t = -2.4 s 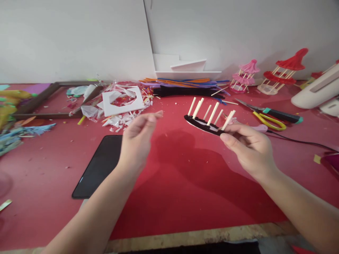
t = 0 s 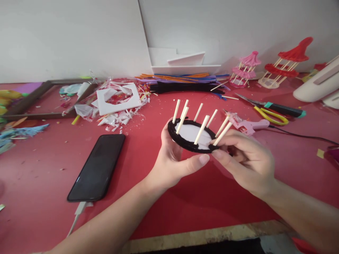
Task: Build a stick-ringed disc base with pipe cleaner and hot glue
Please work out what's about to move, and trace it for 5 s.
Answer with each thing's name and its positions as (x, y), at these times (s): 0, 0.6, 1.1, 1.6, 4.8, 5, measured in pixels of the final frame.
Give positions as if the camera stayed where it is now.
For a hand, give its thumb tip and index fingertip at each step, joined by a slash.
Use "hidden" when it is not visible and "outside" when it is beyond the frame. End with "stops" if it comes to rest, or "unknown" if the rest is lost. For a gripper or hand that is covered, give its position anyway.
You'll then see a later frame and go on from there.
white disc with upright sticks and black pipe cleaner rim: (194, 135) (193, 135) (194, 135) (194, 135) (172, 123) (173, 123)
pink hot glue gun: (245, 125) (245, 125) (245, 125) (245, 125) hidden (246, 166)
left hand: (212, 156)/(186, 121) (212, 159)/(173, 116) (210, 156)/(176, 118) (210, 155)/(174, 118) (180, 139)/(148, 111) (180, 139)/(150, 112)

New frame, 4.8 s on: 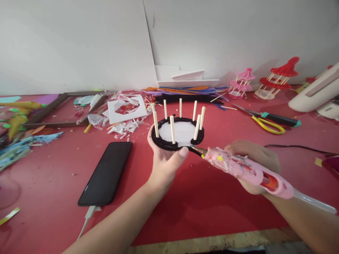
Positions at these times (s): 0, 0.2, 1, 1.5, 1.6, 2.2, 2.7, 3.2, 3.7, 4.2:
white disc with upright sticks and black pipe cleaner rim: (177, 132) (178, 132) (184, 135) (185, 135) (185, 135) (183, 135) (175, 130) (176, 132) (180, 135) (189, 137)
pink hot glue gun: hidden (245, 172) (247, 177) (248, 178) (249, 178) (251, 177) (239, 129) (238, 140) (240, 137) (240, 137)
left hand: (185, 147)/(156, 121) (185, 147)/(158, 122) (185, 145)/(165, 127) (186, 146)/(165, 127) (186, 146)/(165, 127) (184, 144)/(164, 127) (171, 134)/(164, 137) (175, 137)/(165, 135) (183, 142)/(165, 131) (192, 147)/(172, 130)

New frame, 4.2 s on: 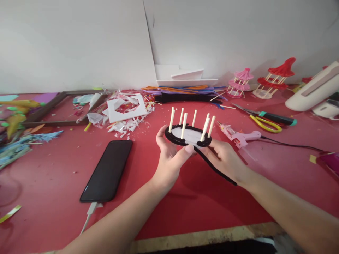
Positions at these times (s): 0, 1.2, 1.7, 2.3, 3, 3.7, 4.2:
white disc with upright sticks and black pipe cleaner rim: (188, 135) (177, 131) (179, 132) (185, 135) (189, 139) (200, 127) (212, 117)
left hand: (191, 144)/(172, 129) (181, 143)/(161, 129) (190, 144)/(162, 130) (192, 147)/(168, 131) (195, 149)/(173, 132) (198, 152)/(177, 130) (190, 148)/(174, 131)
right hand: (200, 147)/(196, 150) (216, 150)/(208, 150) (212, 154)/(209, 155) (208, 153)/(211, 154) (207, 153)/(201, 147) (220, 138)/(217, 133) (229, 123)/(232, 129)

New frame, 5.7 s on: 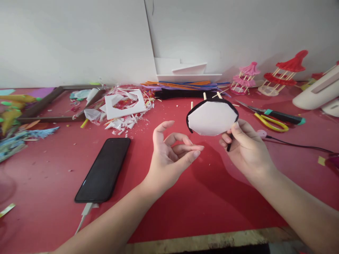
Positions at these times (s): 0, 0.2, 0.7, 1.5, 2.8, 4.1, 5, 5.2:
white disc with upright sticks and black pipe cleaner rim: (212, 117) (212, 117) (212, 117) (212, 118) (212, 118) (211, 118) (200, 133) (197, 136)
left hand: (197, 153)/(176, 128) (197, 152)/(175, 127) (197, 153)/(176, 127) (197, 153)/(174, 128) (198, 151)/(180, 130) (198, 150)/(176, 128) (214, 165)/(203, 147) (215, 167)/(204, 140)
right hand: (232, 123)/(235, 130) (232, 123)/(235, 130) (231, 123)/(234, 129) (231, 124)/(234, 130) (231, 123)/(233, 130) (230, 125)/(233, 129) (220, 141)/(217, 139) (219, 146)/(210, 143)

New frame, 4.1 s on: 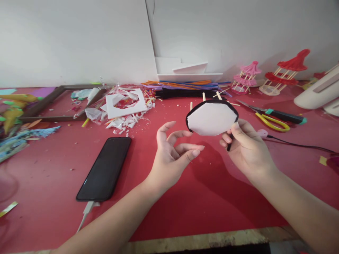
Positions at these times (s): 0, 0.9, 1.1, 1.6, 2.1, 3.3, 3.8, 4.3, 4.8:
white disc with upright sticks and black pipe cleaner rim: (212, 117) (201, 133) (198, 135) (196, 131) stops
left hand: (199, 150)/(177, 127) (215, 164)/(204, 146) (215, 167)/(204, 140) (197, 150)/(196, 138) (212, 161)/(196, 133) (174, 126)/(186, 127) (176, 130)/(188, 130) (179, 128)/(191, 130) (178, 128)/(193, 129)
right hand: (231, 124)/(234, 128) (221, 140)/(218, 139) (220, 145)/(210, 143) (217, 148)/(206, 145) (217, 148)/(211, 145) (219, 145)/(208, 147) (217, 145)/(207, 146) stops

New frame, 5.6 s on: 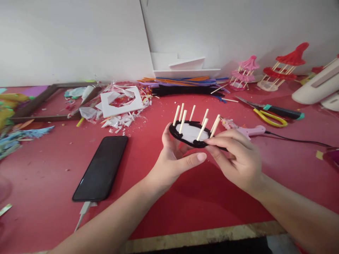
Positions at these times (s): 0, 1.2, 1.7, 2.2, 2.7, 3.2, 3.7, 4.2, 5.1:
white disc with upright sticks and black pipe cleaner rim: (192, 133) (198, 125) (197, 123) (190, 121) (192, 122) (190, 125) (188, 129) (197, 128) (192, 141)
left hand: (205, 155)/(184, 124) (201, 146)/(199, 139) (200, 146)/(197, 139) (192, 139)/(191, 136) (193, 142)/(192, 137) (196, 143)/(193, 137) (197, 143)/(193, 139) (197, 147)/(190, 147) (185, 142)/(187, 135)
right hand: (212, 145)/(206, 143) (209, 148)/(202, 147) (208, 148)/(202, 145) (206, 147)/(204, 144) (209, 145)/(198, 138) (206, 144)/(201, 140) (204, 146)/(199, 142) (214, 137)/(210, 135) (209, 149)/(207, 147)

